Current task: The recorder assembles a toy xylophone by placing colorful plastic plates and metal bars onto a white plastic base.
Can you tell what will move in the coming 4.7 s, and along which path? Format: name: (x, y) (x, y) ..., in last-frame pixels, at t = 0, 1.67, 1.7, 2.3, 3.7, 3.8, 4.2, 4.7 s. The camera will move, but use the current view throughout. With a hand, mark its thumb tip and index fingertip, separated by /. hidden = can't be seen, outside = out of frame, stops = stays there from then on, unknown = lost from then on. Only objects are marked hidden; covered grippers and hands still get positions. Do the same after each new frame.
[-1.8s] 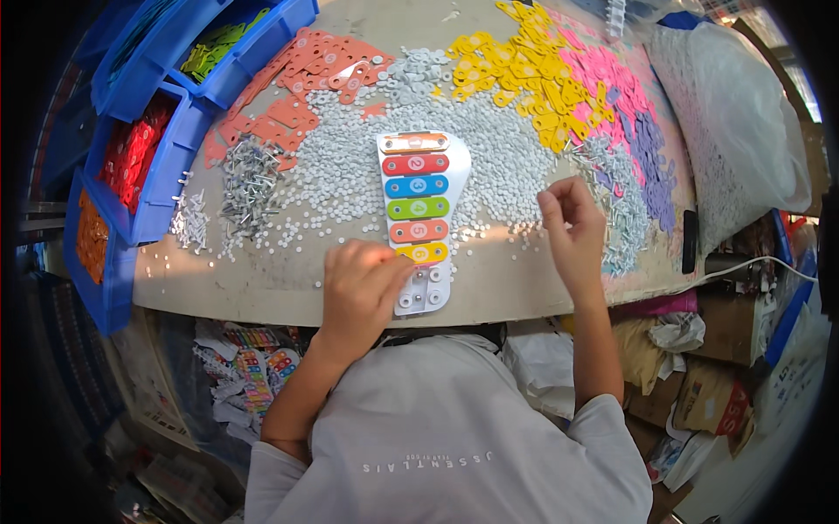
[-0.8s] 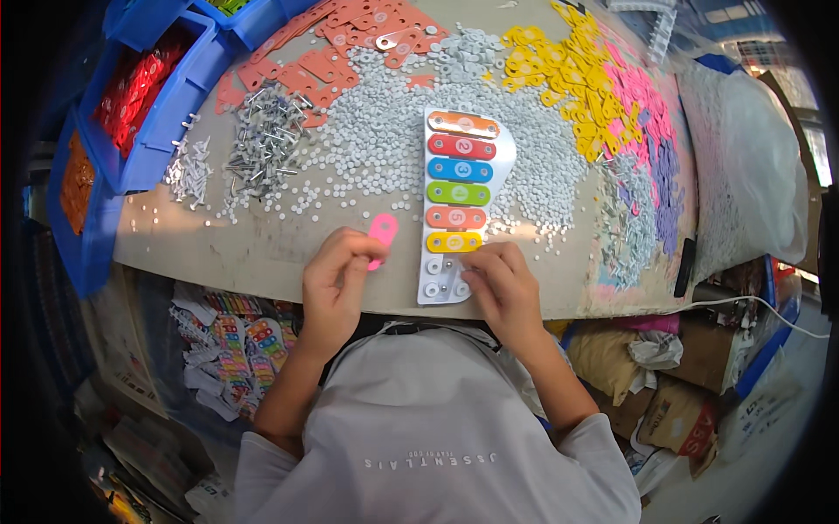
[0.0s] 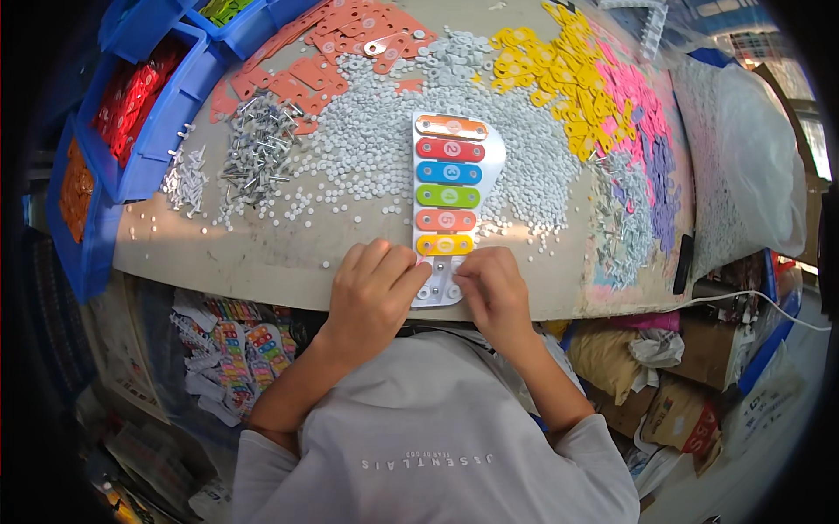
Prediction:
pink xylophone bar: hidden (329, 194) (322, 188) (439, 270) stops
left hand: (419, 280)/(424, 268) (338, 216)/(335, 206) (336, 214)/(332, 203) (425, 272)/(423, 264) (431, 269)/(431, 256) (418, 262)/(411, 239) (421, 269)/(408, 237) (362, 251)/(356, 246)
right hand: (461, 279)/(465, 272) (515, 235)/(521, 228) (524, 229)/(530, 221) (480, 266)/(480, 260) (460, 277)/(463, 273) (459, 274)/(463, 275) (457, 273)/(477, 276) (632, 164)/(632, 163)

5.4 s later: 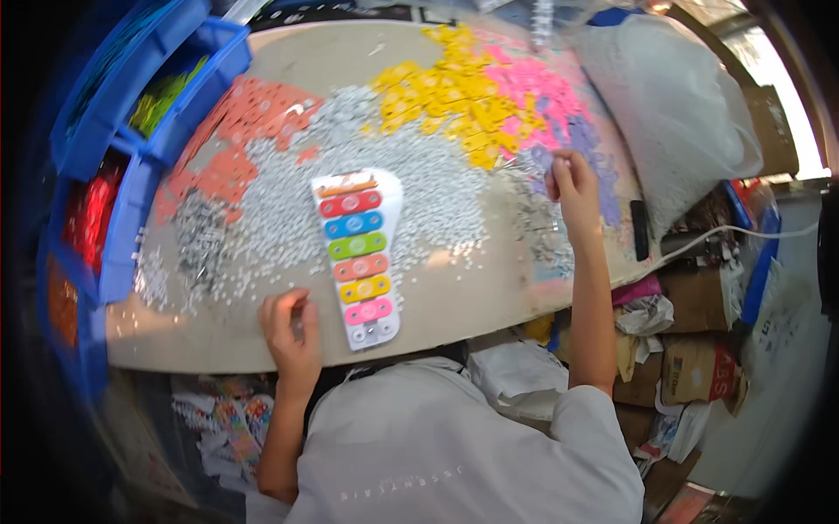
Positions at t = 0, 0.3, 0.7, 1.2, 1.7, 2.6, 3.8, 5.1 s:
white toy xylophone base: (358, 253) (358, 253) (358, 253) (358, 253) (358, 253) (358, 253) (358, 253) (374, 248)
purple xylophone bar: hidden (400, 328) (385, 364) (373, 333) stops
left hand: (309, 304)/(305, 298) (363, 342)/(357, 342) (385, 374)/(373, 370) (364, 329)/(346, 329) (364, 330)/(351, 333) (156, 280)/(154, 277) (287, 298)/(288, 292) (352, 175)/(334, 189)
right hand: (556, 163)/(548, 160) (431, 321)/(425, 312) (393, 365)/(396, 351) (392, 331)/(402, 325) (402, 322)/(422, 320) (436, 286)/(442, 296) (547, 190)/(551, 188) (385, 170)/(403, 175)

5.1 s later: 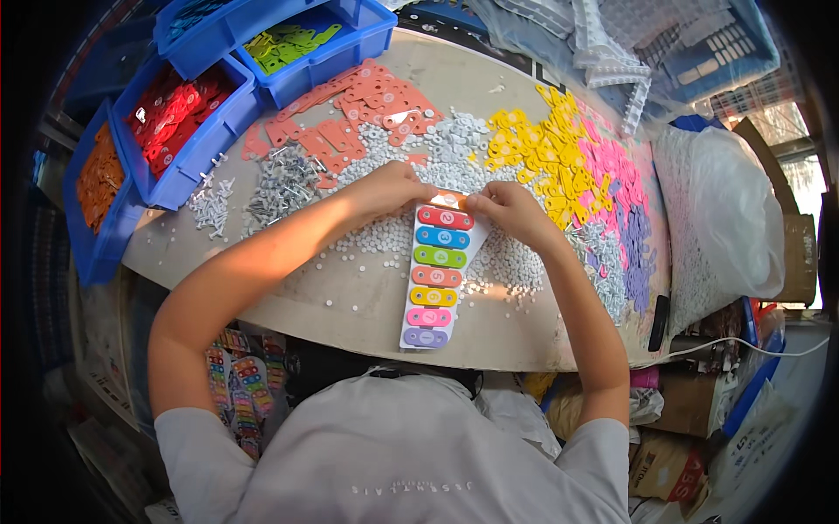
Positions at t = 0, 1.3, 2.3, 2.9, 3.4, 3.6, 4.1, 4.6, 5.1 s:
left hand: (440, 192)/(418, 198) (230, 181)/(225, 180) (419, 208)/(422, 209) (437, 212)/(417, 201) (430, 213)/(412, 208) (416, 212)/(403, 201) (263, 211)/(263, 213) (223, 180)/(219, 176) (352, 216)/(356, 205)
right hand: (468, 198)/(478, 208) (591, 269)/(594, 262) (476, 225)/(477, 232) (465, 218)/(483, 214) (454, 221)/(477, 207) (487, 212)/(498, 209) (593, 249)/(595, 252) (590, 249)/(592, 253) (477, 243)/(475, 244)

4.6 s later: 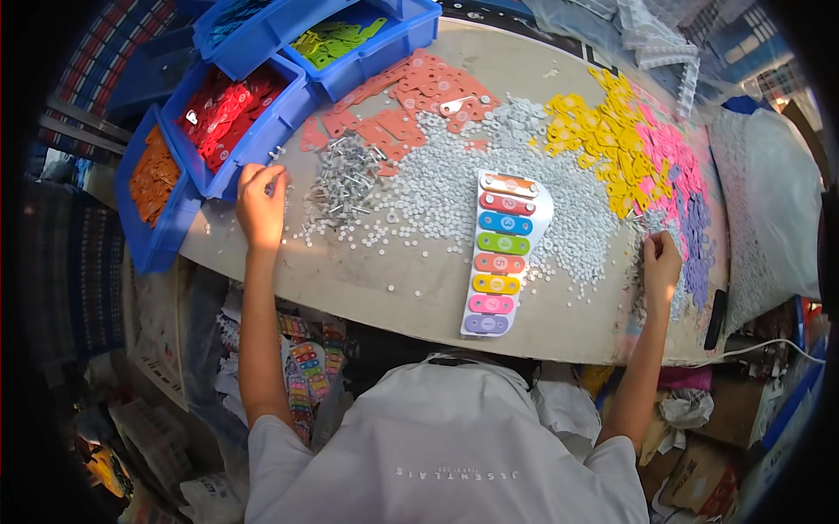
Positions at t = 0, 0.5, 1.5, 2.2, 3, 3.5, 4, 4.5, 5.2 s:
left hand: (281, 173)/(277, 169) (413, 203)/(417, 192) (492, 217)/(480, 193) (473, 214)/(465, 186) (276, 176)/(271, 173) (279, 181)/(278, 182) (463, 239)/(468, 237) (485, 234)/(472, 216) (487, 236)/(473, 224)
right hand: (650, 238)/(652, 243) (538, 230)/(536, 231) (512, 224)/(536, 196) (537, 214)/(558, 190) (649, 233)/(650, 230) (609, 242)/(608, 240) (527, 243)/(522, 246) (520, 241)/(535, 251) (509, 241)/(515, 255)

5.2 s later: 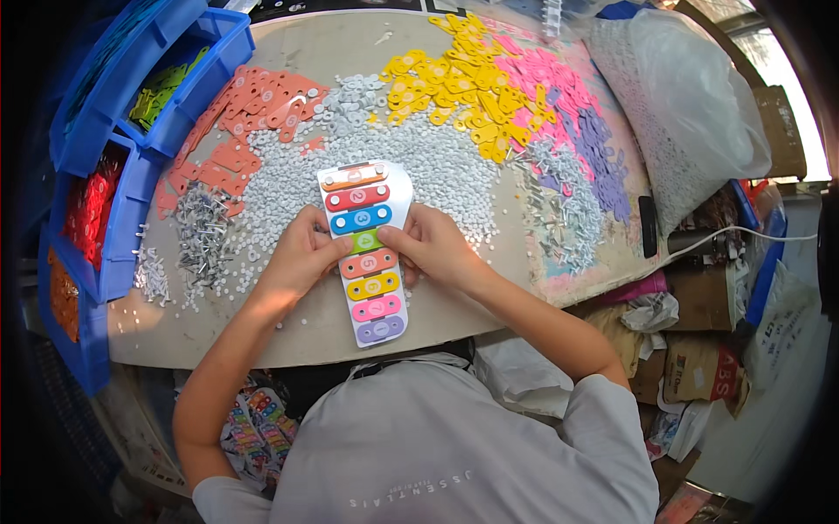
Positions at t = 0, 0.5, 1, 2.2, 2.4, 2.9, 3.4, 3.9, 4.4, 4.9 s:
white plastic pin: hidden hidden hidden hidden (313, 272) (325, 271) (337, 269) (350, 267) stops
left hand: (352, 237)/(336, 228) (294, 273)/(293, 266) (144, 243)/(143, 237) (270, 283)/(264, 277) (311, 275)/(312, 272) (356, 260)/(346, 243) (361, 261)/(348, 235) (346, 274)/(326, 240) (204, 277)/(205, 273) (162, 262)/(159, 258)
right hand: (379, 232)/(394, 242) (543, 167)/(548, 170) (548, 171)/(555, 177) (398, 251)/(406, 263) (398, 250)/(412, 260) (393, 250)/(406, 276) (381, 256)/(402, 280) (460, 184)/(466, 192) (557, 149)/(558, 147) (550, 185)/(552, 185)

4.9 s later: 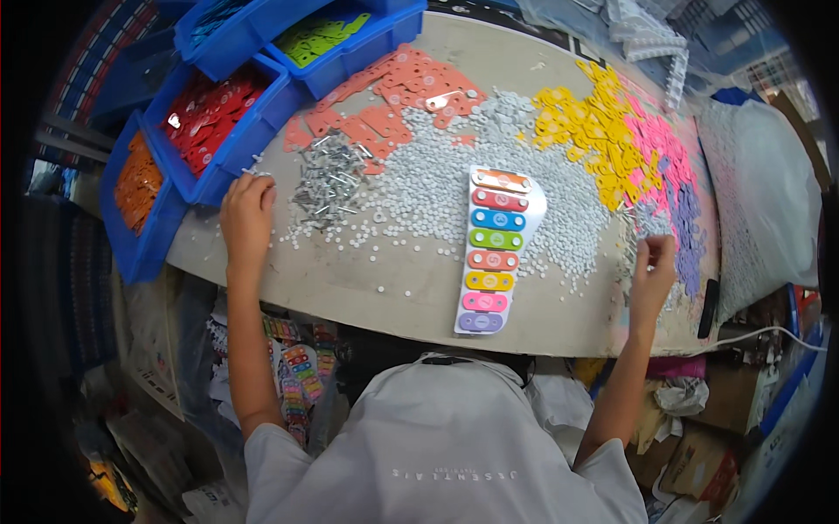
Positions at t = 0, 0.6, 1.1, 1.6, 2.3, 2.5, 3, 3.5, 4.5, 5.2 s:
left hand: (269, 190)/(268, 186) (264, 191)/(261, 187) (361, 221)/(358, 214) (468, 283)/(467, 277) (472, 279)/(459, 247) (469, 277)/(458, 248) (409, 275)/(409, 254) (257, 212)/(253, 210) (391, 268)/(388, 257) (467, 304)/(463, 278)
right hand: (646, 242)/(647, 243) (517, 280)/(527, 276) (500, 288)/(515, 287) (499, 282)/(514, 283) (490, 280)/(496, 280) (491, 280)/(495, 279) (643, 187)/(641, 169) (645, 188)/(646, 188) (509, 307)/(513, 299) (501, 303)/(513, 306)

